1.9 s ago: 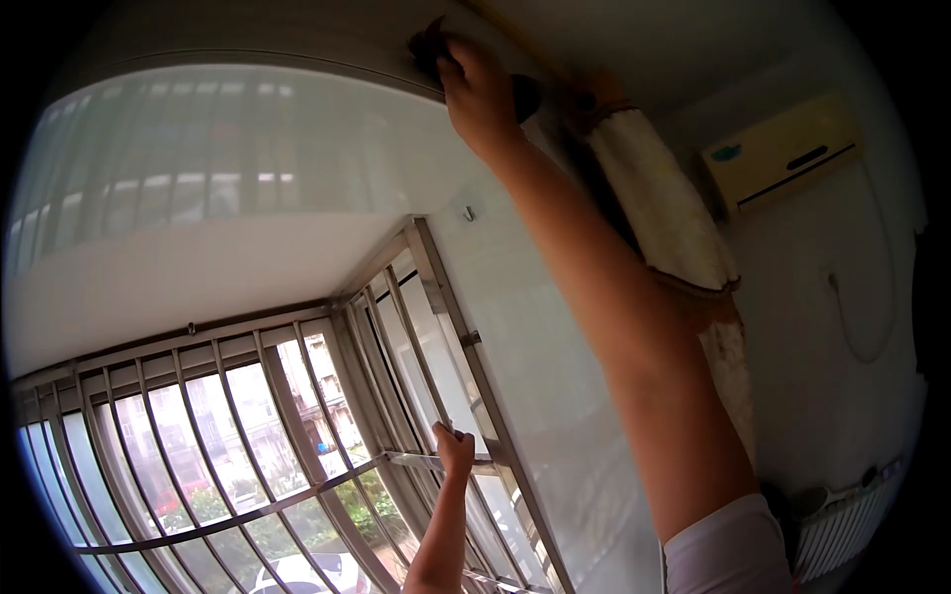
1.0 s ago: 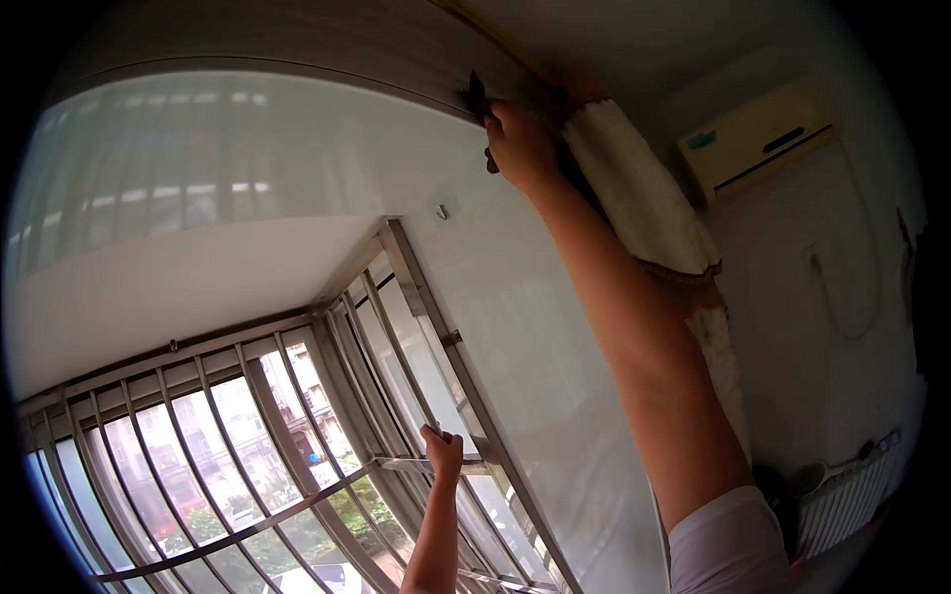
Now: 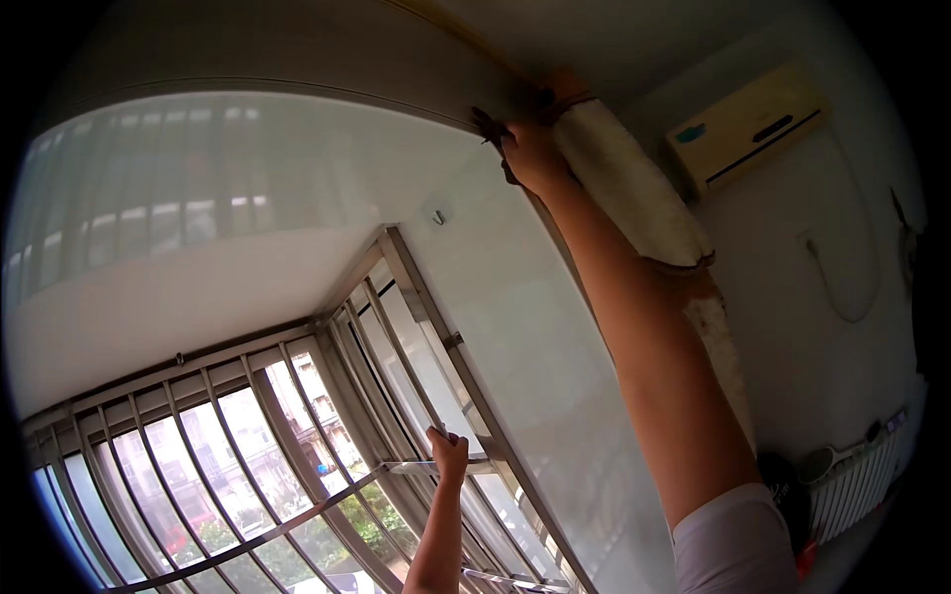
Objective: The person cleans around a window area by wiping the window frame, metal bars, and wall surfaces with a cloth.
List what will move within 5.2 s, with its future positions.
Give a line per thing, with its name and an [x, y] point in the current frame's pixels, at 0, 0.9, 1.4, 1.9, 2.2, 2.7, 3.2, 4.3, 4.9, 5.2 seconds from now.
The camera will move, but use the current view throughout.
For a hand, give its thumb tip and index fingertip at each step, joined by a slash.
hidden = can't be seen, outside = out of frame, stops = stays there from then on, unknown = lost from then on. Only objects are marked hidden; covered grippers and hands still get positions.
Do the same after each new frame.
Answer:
dark brown cleaning cloth: [496, 135] [463, 113] [456, 106] [519, 149] [558, 210] [505, 164] [493, 114] [504, 131] [497, 145] [591, 296]
right hand: [499, 133]/[505, 134] [476, 125]/[475, 115] [465, 113]/[453, 101] [527, 147]/[517, 131] [571, 227]/[559, 213] [527, 171]/[507, 152] [502, 120]/[506, 106] [517, 141]/[510, 129] [521, 159]/[511, 151] [608, 319]/[604, 311]

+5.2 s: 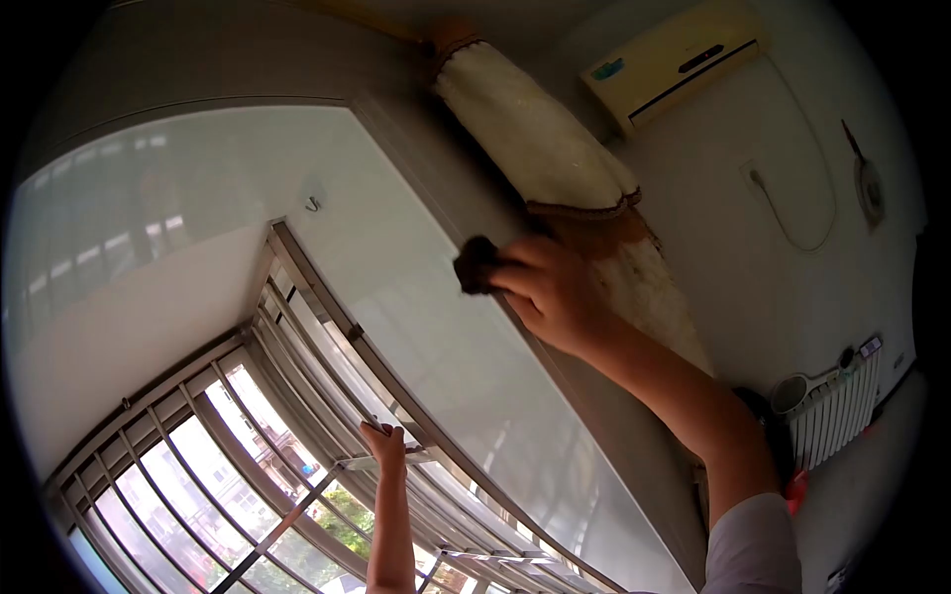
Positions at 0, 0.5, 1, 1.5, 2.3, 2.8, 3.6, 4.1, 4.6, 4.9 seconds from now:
dark brown cleaning cloth: [477, 264] [444, 216] [565, 374] [296, 112] [276, 104] [276, 114] [372, 109] [234, 164] [234, 138] [359, 110]
right hand: [503, 288]/[494, 280] [477, 233]/[464, 223] [576, 387]/[573, 379] [310, 122]/[306, 100] [253, 74]/[254, 64] [253, 87]/[250, 75] [348, 72]/[351, 78] [202, 119]/[202, 118] [186, 102]/[184, 111] [330, 84]/[331, 67]

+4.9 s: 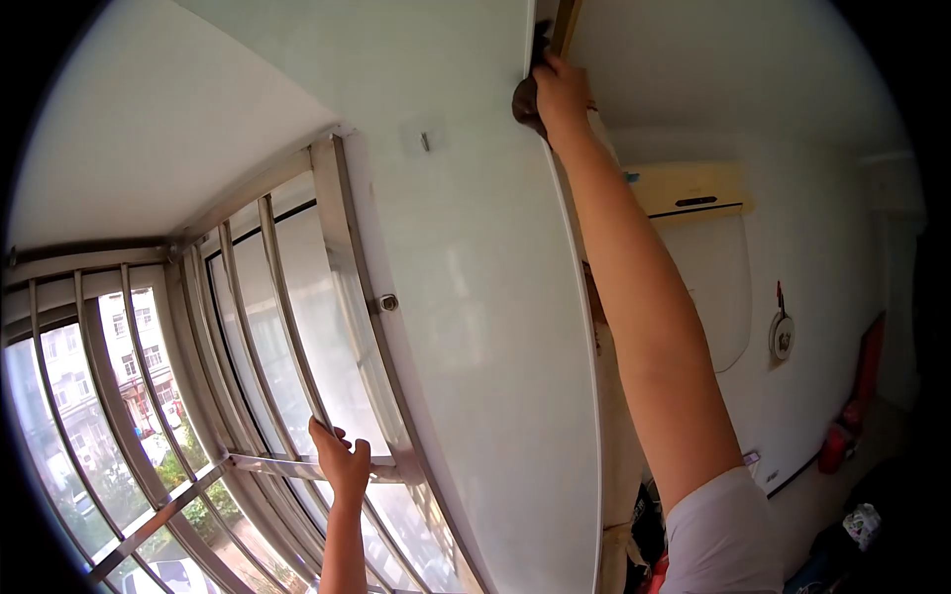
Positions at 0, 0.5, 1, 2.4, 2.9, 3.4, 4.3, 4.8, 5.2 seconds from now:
dark brown cleaning cloth: [529, 98] [531, 121] [584, 251] [521, 120] [582, 282] [537, 153] [522, 102] [540, 144] [341, 116]
right hand: [537, 61]/[533, 48] [538, 92]/[532, 82] [586, 268]/[585, 267] [536, 87]/[522, 82] [592, 257]/[579, 248] [549, 138]/[534, 130] [542, 115]/[527, 92] [564, 160]/[541, 133] [360, 125]/[349, 127]

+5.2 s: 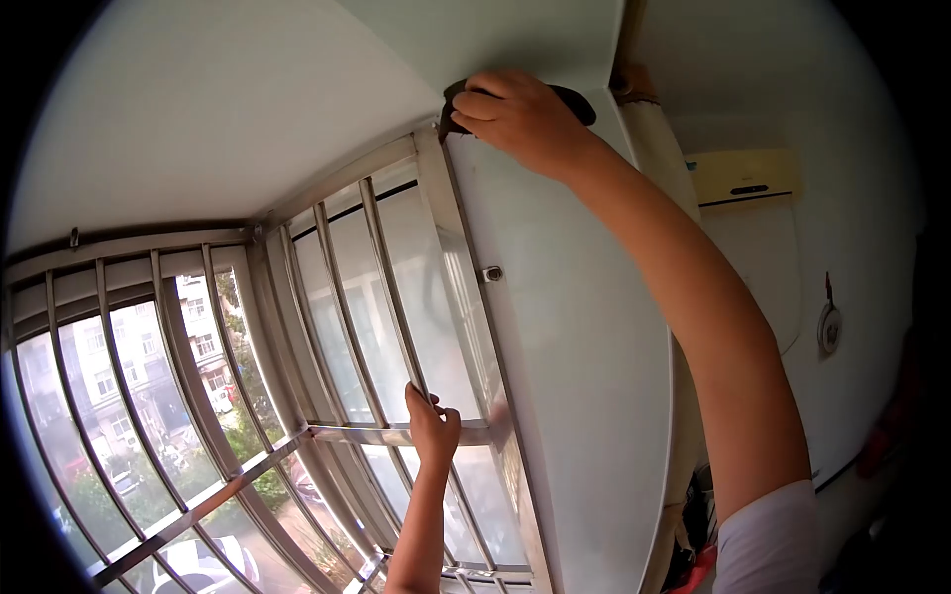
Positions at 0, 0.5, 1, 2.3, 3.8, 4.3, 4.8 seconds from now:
dark brown cleaning cloth: [464, 107] [483, 116] [588, 99] [471, 138] [583, 420] [524, 267] [558, 405]
right hand: [480, 116]/[472, 117] [490, 120]/[478, 115] [615, 106]/[591, 97] [480, 153]/[467, 133] [573, 442]/[550, 431] [543, 278]/[513, 263] [561, 420]/[538, 415]

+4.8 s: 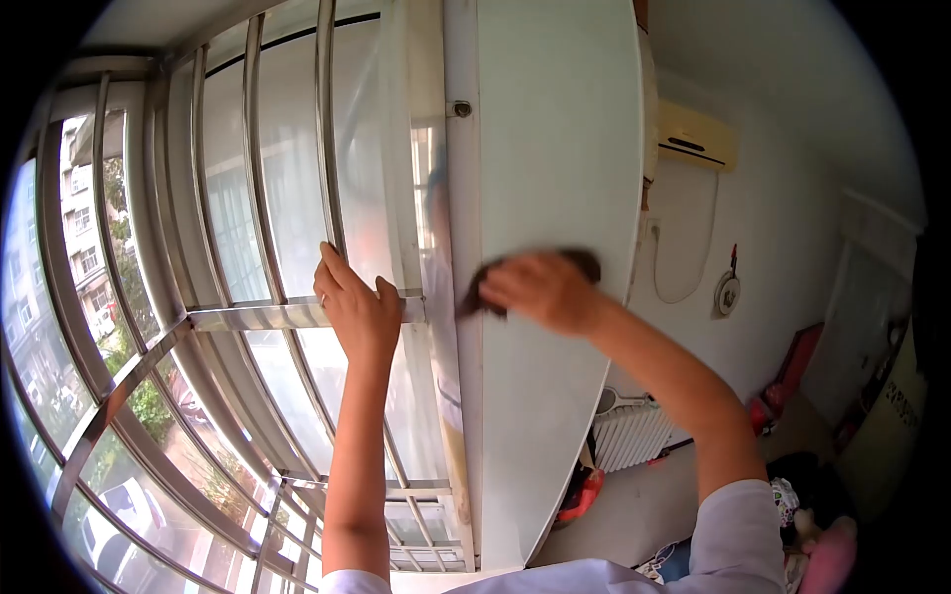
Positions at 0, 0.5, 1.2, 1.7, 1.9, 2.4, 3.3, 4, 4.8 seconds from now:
dark brown cleaning cloth: [513, 276] [517, 382] [590, 142] [587, 85] [546, 132] [549, 199] [530, 87] [499, 68] [493, 138]
left hand: [370, 279]/[327, 241] [405, 423]/[368, 408] [403, 434]/[381, 417] [400, 436]/[380, 417] [405, 435]/[385, 420] [404, 443]/[388, 428] stops
right hand: [512, 295]/[489, 286] [503, 398]/[490, 391] [599, 162]/[592, 146] [602, 100]/[584, 74] [564, 149]/[545, 123] [570, 210]/[550, 196] [544, 108]/[526, 78] [520, 85]/[493, 61] [521, 149]/[486, 133]

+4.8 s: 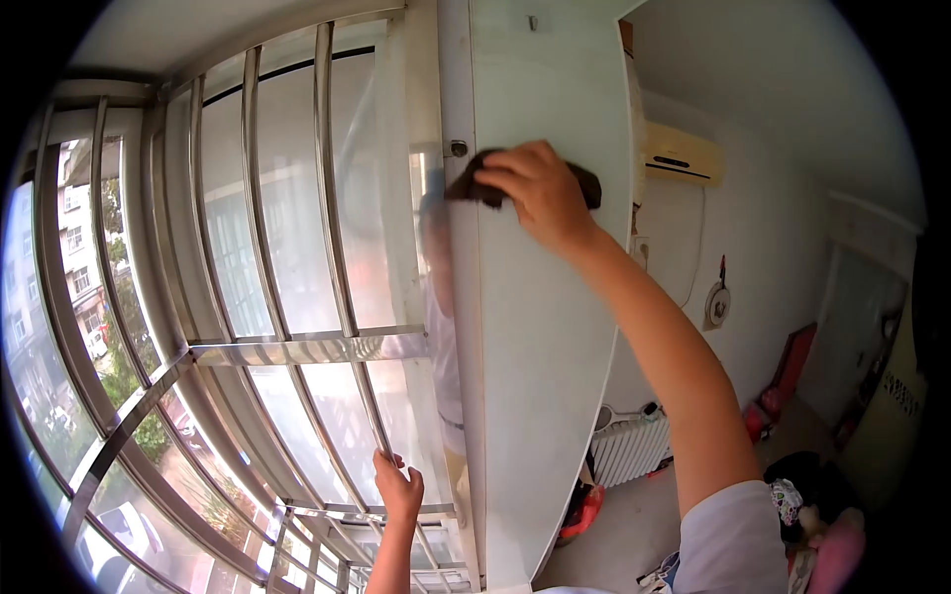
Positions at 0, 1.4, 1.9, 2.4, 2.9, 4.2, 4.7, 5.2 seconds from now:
dark brown cleaning cloth: [490, 178] [510, 448] [582, 304] [543, 478] [505, 427] [514, 504] [595, 316] [585, 387]
right hand: [517, 189]/[484, 175] [495, 461]/[487, 455] [595, 317]/[580, 297] [545, 479]/[537, 477] [510, 434]/[496, 428] [505, 514]/[498, 511] [611, 325]/[591, 305] [597, 395]/[587, 373]

